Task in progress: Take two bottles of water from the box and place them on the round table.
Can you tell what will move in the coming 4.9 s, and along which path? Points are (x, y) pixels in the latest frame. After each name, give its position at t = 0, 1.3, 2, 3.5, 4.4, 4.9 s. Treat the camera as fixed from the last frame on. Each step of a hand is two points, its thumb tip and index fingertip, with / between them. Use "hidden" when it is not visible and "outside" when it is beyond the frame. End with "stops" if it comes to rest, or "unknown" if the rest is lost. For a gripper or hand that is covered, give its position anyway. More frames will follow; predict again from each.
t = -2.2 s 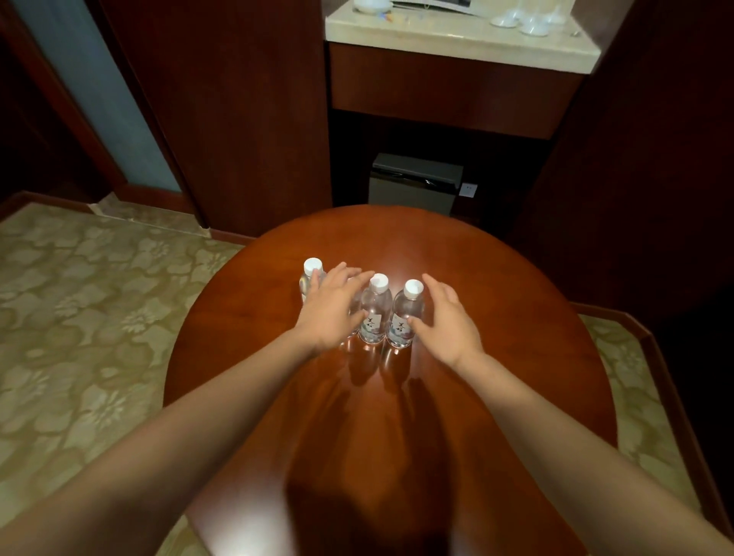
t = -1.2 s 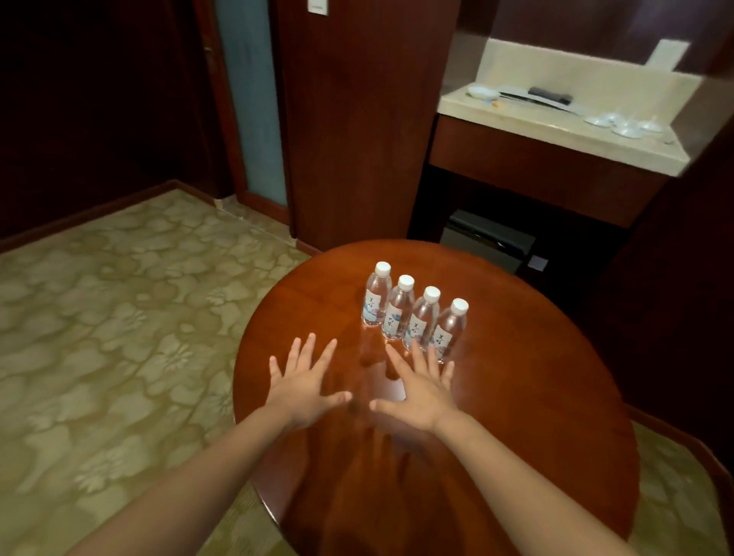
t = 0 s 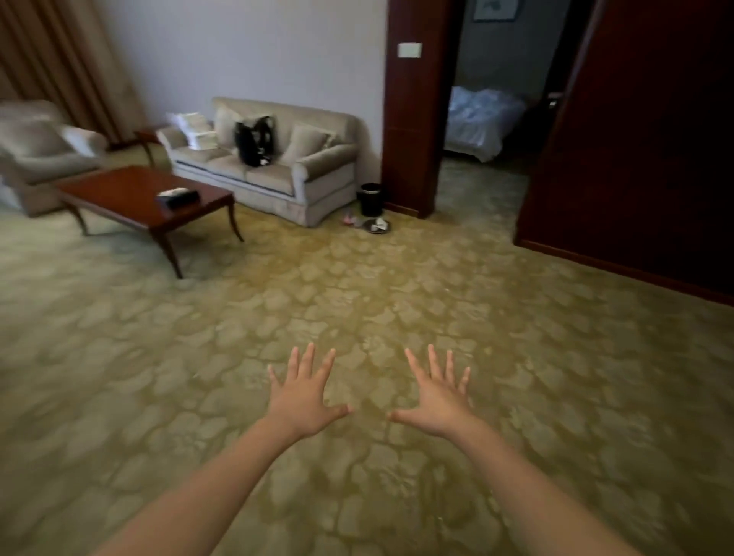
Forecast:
left hand: (355, 402)/(332, 344) (30, 291)/outside outside outside outside outside
right hand: (385, 412)/(409, 344) (54, 287)/(36, 255) outside outside outside outside

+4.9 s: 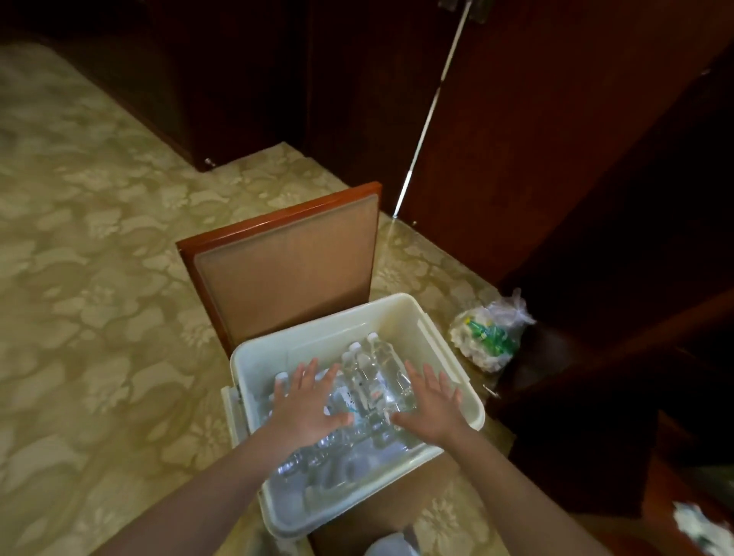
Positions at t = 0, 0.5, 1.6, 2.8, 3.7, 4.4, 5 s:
clear water bottle with white cap: (367, 378) (367, 378) (368, 372) (288, 372) outside outside outside
clear water bottle with white cap: (390, 369) (390, 369) (386, 359) (319, 349) outside outside outside
left hand: (351, 412)/(335, 360) (369, 381)/(340, 349) (378, 365)/(351, 356) (271, 368)/(288, 373) outside outside outside
right hand: (390, 412)/(408, 357) (389, 378)/(391, 336) (381, 369)/(386, 341) (316, 344)/(304, 328) outside outside outside

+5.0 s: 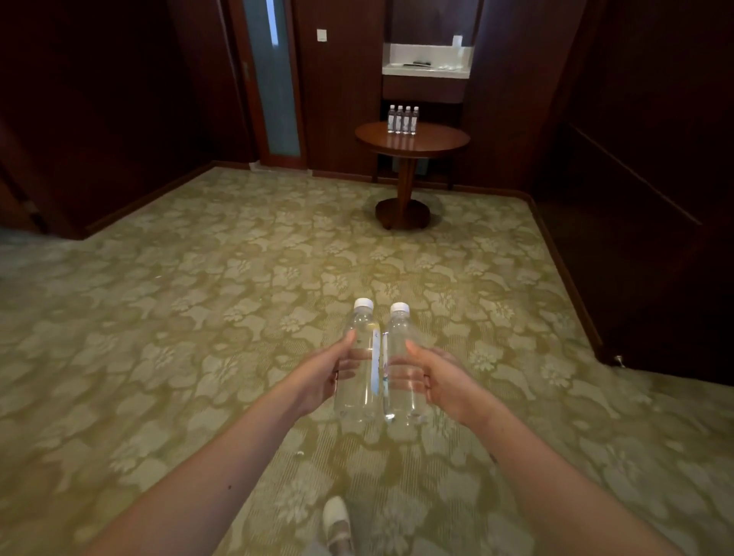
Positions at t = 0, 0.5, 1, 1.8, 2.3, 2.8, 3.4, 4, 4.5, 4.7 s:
clear water bottle with white cap: (359, 361) (367, 273) (388, 214) (400, 157) (404, 139) (416, 122) (418, 116) (424, 118) (425, 127) (424, 129)
clear water bottle with white cap: (401, 363) (394, 269) (410, 209) (414, 158) (418, 136) (428, 120) (428, 113) (433, 113) (434, 123) (433, 127)
left hand: (358, 336)/(368, 354) (363, 249)/(365, 262) (382, 195)/(390, 205) (405, 142)/(404, 150) (408, 128)/(407, 132) (419, 112)/(419, 114) (420, 109)/(420, 110) (424, 111)/(425, 111) (426, 122)/(424, 119) (426, 124)/(424, 121)
right hand: (402, 347)/(398, 357) (399, 255)/(392, 265) (405, 196)/(402, 208) (410, 147)/(411, 156) (414, 129)/(414, 133) (425, 114)/(425, 116) (426, 109)/(427, 109) (430, 111)/(432, 109) (433, 122)/(435, 118) (432, 126)/(434, 122)

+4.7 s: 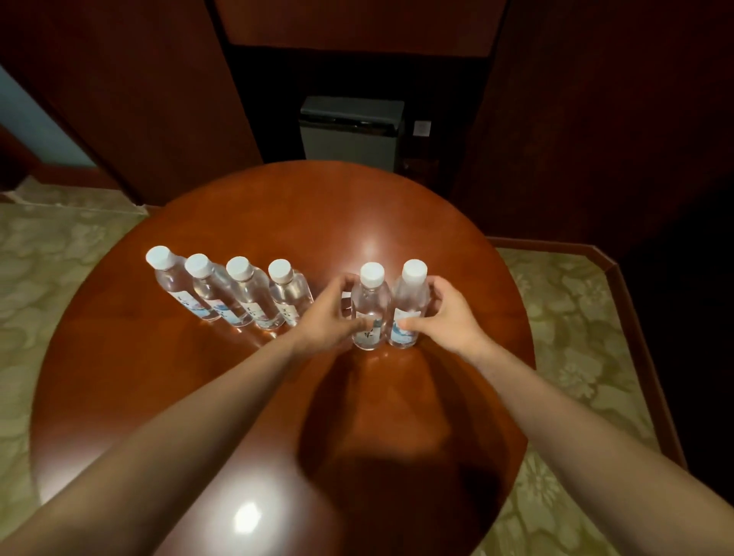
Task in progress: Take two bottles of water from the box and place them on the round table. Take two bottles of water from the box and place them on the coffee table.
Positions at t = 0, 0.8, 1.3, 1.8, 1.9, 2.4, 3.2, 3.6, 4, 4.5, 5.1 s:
clear water bottle with white cap: (369, 310) (359, 323) (352, 320) (321, 305) (318, 303) (314, 306) (269, 373) (269, 373) (269, 373) (269, 373) hidden
clear water bottle with white cap: (407, 306) (398, 319) (387, 324) (354, 307) (349, 305) (350, 304) (315, 370) (315, 370) (315, 370) (315, 370) hidden
left hand: (371, 324)/(363, 284) (368, 323)/(372, 284) (354, 292)/(349, 275) (329, 279)/(317, 266) (327, 279)/(316, 264) (322, 282)/(329, 249) (287, 410)/(268, 335) (222, 485)/(186, 408) (153, 549)/(69, 498) outside unknown
right hand: (399, 328)/(413, 288) (393, 322)/(402, 277) (398, 303)/(395, 290) (361, 292)/(362, 282) (360, 290)/(359, 280) (358, 295)/(361, 261) (318, 415)/(339, 332) (254, 484)/(271, 385) (187, 527)/(155, 435) outside unknown

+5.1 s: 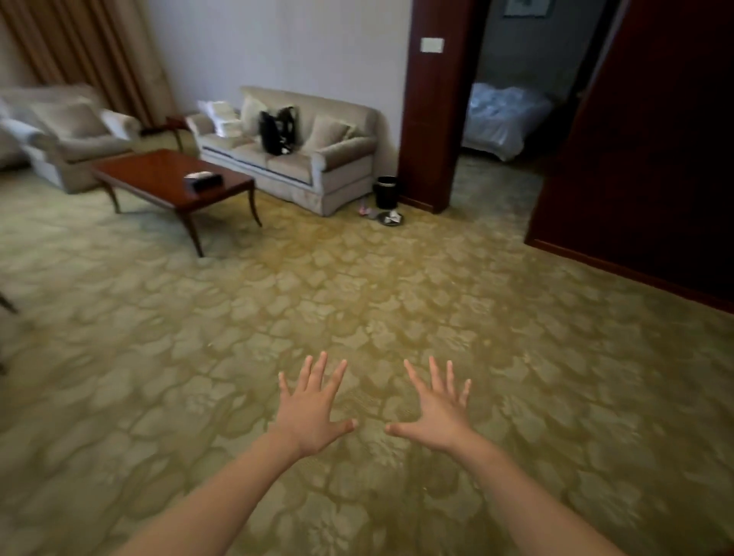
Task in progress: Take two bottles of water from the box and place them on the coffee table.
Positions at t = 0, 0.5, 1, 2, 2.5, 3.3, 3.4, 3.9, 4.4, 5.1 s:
left hand: (360, 417)/(343, 355) (173, 367)/(140, 325) (119, 306)/(77, 282) (43, 215)/(10, 200) outside outside outside outside outside outside
right hand: (382, 425)/(408, 356) (196, 363)/(207, 303) (142, 303)/(135, 263) (65, 212)/(57, 187) (12, 193)/outside outside outside outside outside outside

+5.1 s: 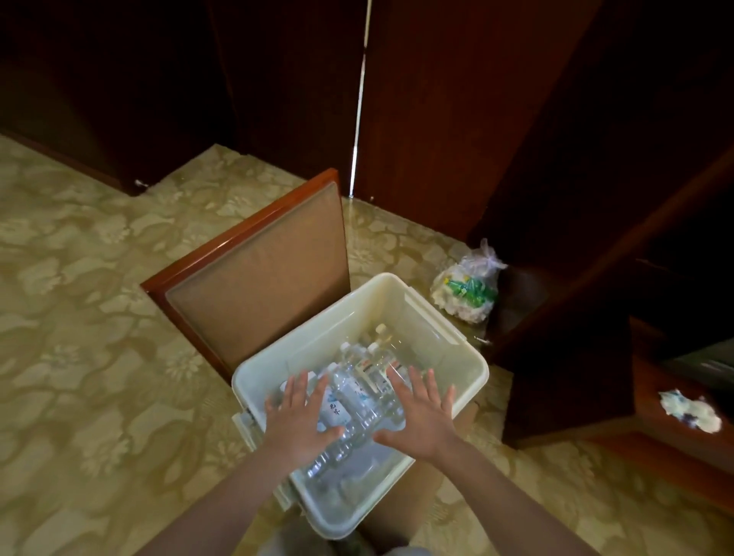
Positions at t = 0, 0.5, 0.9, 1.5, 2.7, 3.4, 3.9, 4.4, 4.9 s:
clear water bottle with white cap: hidden (306, 409) (306, 409) (306, 404) (313, 422) (335, 408) (297, 512) outside hidden
clear water bottle with white cap: (337, 415) (337, 415) (337, 415) (337, 415) (337, 411) (349, 387) (308, 455) outside hidden
left hand: (343, 422)/(321, 370) (331, 414)/(296, 373) (341, 410)/(297, 380) (319, 406)/(290, 391) (324, 422)/(295, 414) (336, 404)/(305, 398) (296, 500)/(245, 513) outside unknown
right hand: (372, 432)/(390, 363) (360, 410)/(355, 348) (366, 402)/(346, 356) (335, 394)/(317, 365) (340, 411)/(325, 373) (344, 383)/(327, 355) (308, 462)/(271, 429) outside unknown

